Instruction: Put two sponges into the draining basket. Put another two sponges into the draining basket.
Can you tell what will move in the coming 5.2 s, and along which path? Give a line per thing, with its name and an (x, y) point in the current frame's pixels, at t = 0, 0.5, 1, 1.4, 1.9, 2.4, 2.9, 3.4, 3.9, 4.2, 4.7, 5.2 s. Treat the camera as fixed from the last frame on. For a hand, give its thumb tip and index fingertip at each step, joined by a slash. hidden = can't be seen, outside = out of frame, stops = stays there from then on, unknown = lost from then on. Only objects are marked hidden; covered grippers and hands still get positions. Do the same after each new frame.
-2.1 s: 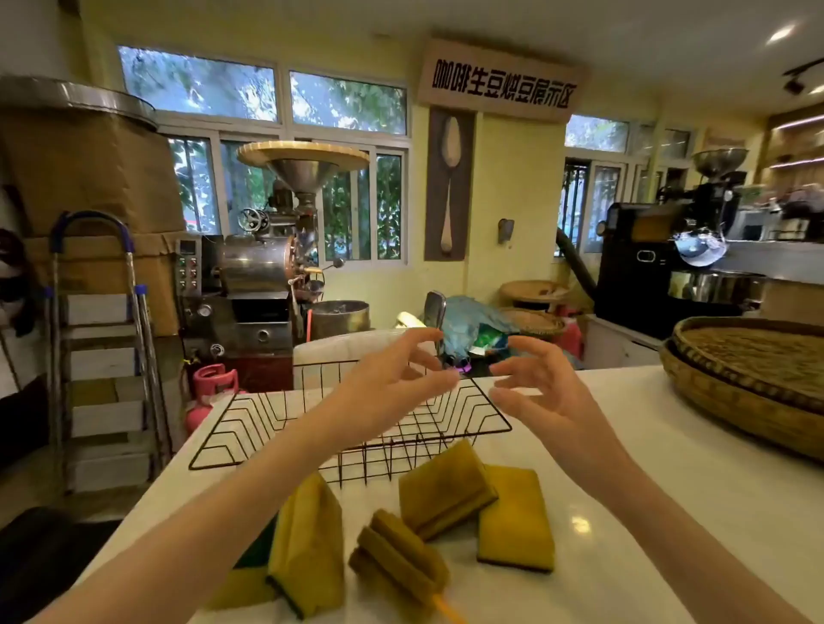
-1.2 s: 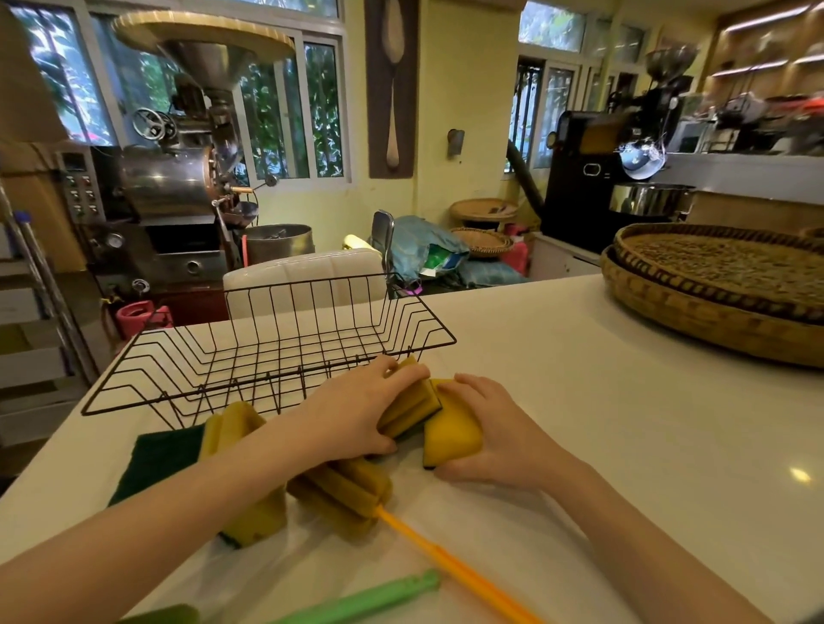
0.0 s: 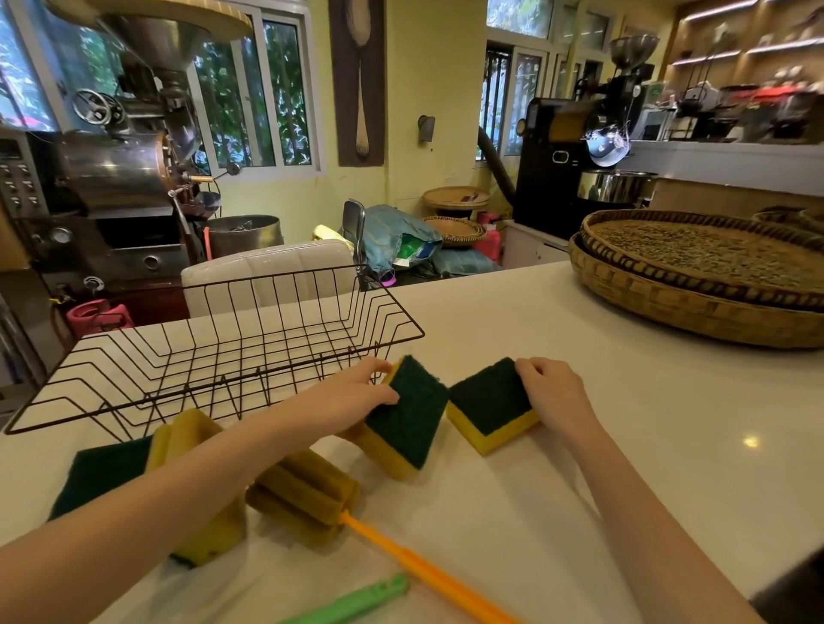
yellow sponge with green scouring pad: (493, 405) (488, 407) (473, 409) (485, 422) (451, 326) (348, 265) (325, 308) (327, 319) (329, 320) (320, 324) stops
yellow sponge with green scouring pad: (402, 417) (398, 429) (403, 433) (401, 435) (353, 323) (285, 306) (286, 329) (290, 329) (289, 328) (271, 332) stops
yellow sponge with green scouring pad: (200, 499) (200, 499) (200, 499) (200, 499) (200, 499) (200, 499) (200, 499) (200, 499) (200, 499) (200, 499) (200, 499) (215, 480)
yellow sponge with green scouring pad: (103, 479) (103, 479) (103, 479) (103, 479) (103, 479) (103, 479) (103, 479) (103, 479) (103, 479) (103, 479) (103, 479) (99, 509)
left hand: (398, 394)/(399, 366) (414, 404)/(422, 376) (399, 465)/(428, 409) (404, 461)/(433, 409) (363, 341)/(384, 291) (299, 320)/(296, 281) (300, 340)/(299, 306) (306, 338)/(302, 308) (307, 337)/(304, 319) (284, 325)/(285, 274) (110, 460)/(120, 348) (125, 536)/(133, 458)
right hand: (521, 358)/(517, 389) (513, 350)/(516, 354) (453, 411)/(488, 374) (473, 432)/(477, 383) (461, 361)/(432, 299) (360, 301)/(345, 246) (338, 330)/(313, 295) (337, 337)/(312, 306) (334, 339)/(310, 308) (293, 324)/(276, 294) (126, 500)/(92, 381) (154, 556)/(116, 448)

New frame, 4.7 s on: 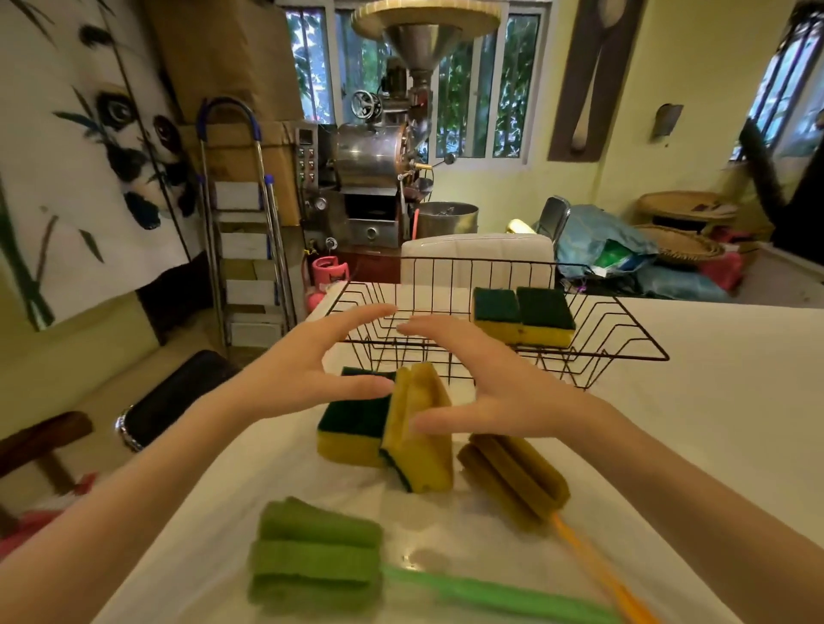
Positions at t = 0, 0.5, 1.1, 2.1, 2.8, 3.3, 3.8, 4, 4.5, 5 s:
yellow sponge with green scouring pad: (418, 427) (422, 427) (417, 414) (411, 431) (432, 379) (485, 280) (455, 275) (449, 283) (452, 312) (449, 315)
yellow sponge with green scouring pad: (354, 419) (358, 416) (351, 420) (337, 425) (342, 366) (410, 269) (411, 300) (405, 313) stops
left hand: (397, 383)/(405, 297) (384, 445)/(388, 387) (364, 459)/(365, 399) (351, 462)/(361, 403) (342, 407)/(348, 343) (411, 283)/(407, 227) (412, 315)/(431, 269) (406, 323)/(426, 285) (408, 321)/(425, 289) (410, 323)/(427, 299)
right hand: (399, 419)/(387, 318) (399, 470)/(381, 374) (397, 447)/(399, 367) (393, 476)/(384, 400) (431, 424)/(418, 339) (477, 301)/(486, 227) (450, 292)/(457, 228) (445, 301)/(444, 248) (448, 324)/(438, 280) (442, 326)/(432, 289)

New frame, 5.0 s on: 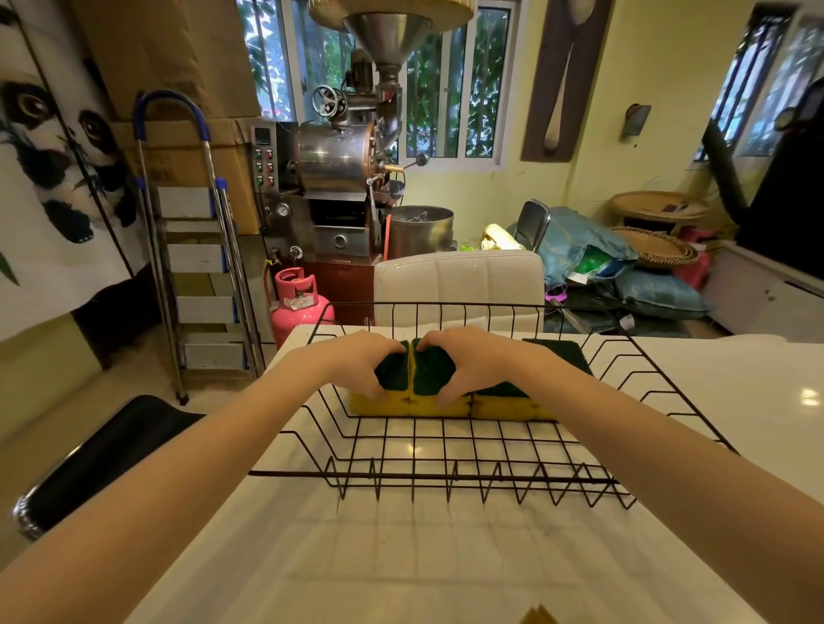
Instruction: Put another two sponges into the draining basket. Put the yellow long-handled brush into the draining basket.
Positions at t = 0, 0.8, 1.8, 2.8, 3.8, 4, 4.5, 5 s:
yellow long-handled sponge brush: (538, 615) (538, 615) outside (547, 432) (452, 398) (449, 411) (441, 420) (443, 426)
left hand: (389, 398)/(409, 360) (454, 431)/(454, 318) outside (514, 533)/(545, 439) (390, 405)/(406, 390) (384, 414)/(401, 396) (376, 420)/(394, 404) (387, 414)/(401, 405)
right hand: (430, 402)/(415, 346) (438, 418)/(440, 316) outside (688, 544)/(640, 508) (529, 414)/(512, 421) (516, 426)/(501, 430) (504, 438)/(497, 439) (518, 428)/(505, 414)

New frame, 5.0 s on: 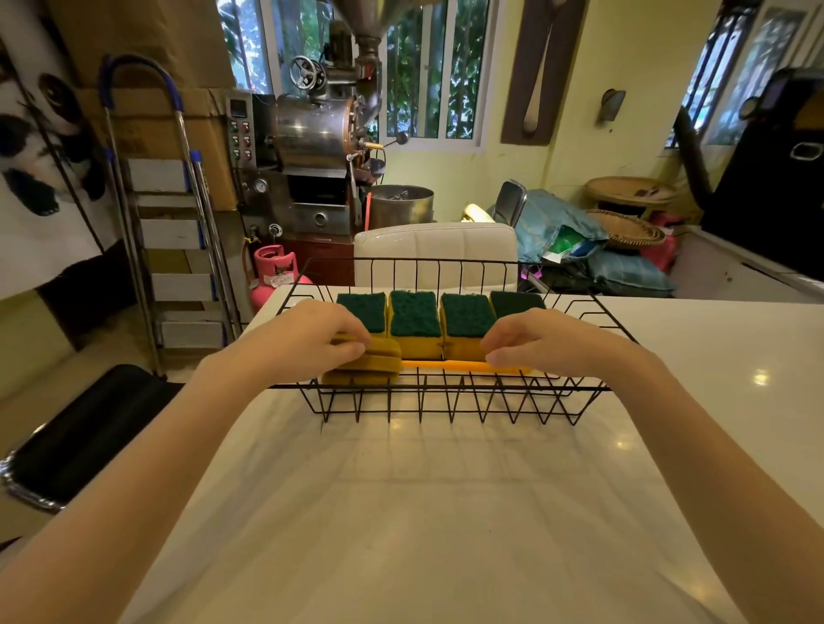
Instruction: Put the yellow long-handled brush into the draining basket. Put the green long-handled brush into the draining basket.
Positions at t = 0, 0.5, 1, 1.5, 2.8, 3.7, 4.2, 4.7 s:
green long-handled sponge brush: outside outside outside outside (519, 204) (473, 330) (465, 380) (467, 394)
left hand: (366, 344)/(379, 341) (378, 480)/(398, 333) outside outside (467, 228)/(431, 134) (396, 352)/(407, 349) (386, 377)/(402, 374) (414, 373)/(405, 385)
right hand: (483, 357)/(473, 349) (425, 493)/(394, 344) outside outside (504, 249)/(493, 233) (540, 333)/(510, 267) (528, 384)/(520, 358) (528, 393)/(518, 377)

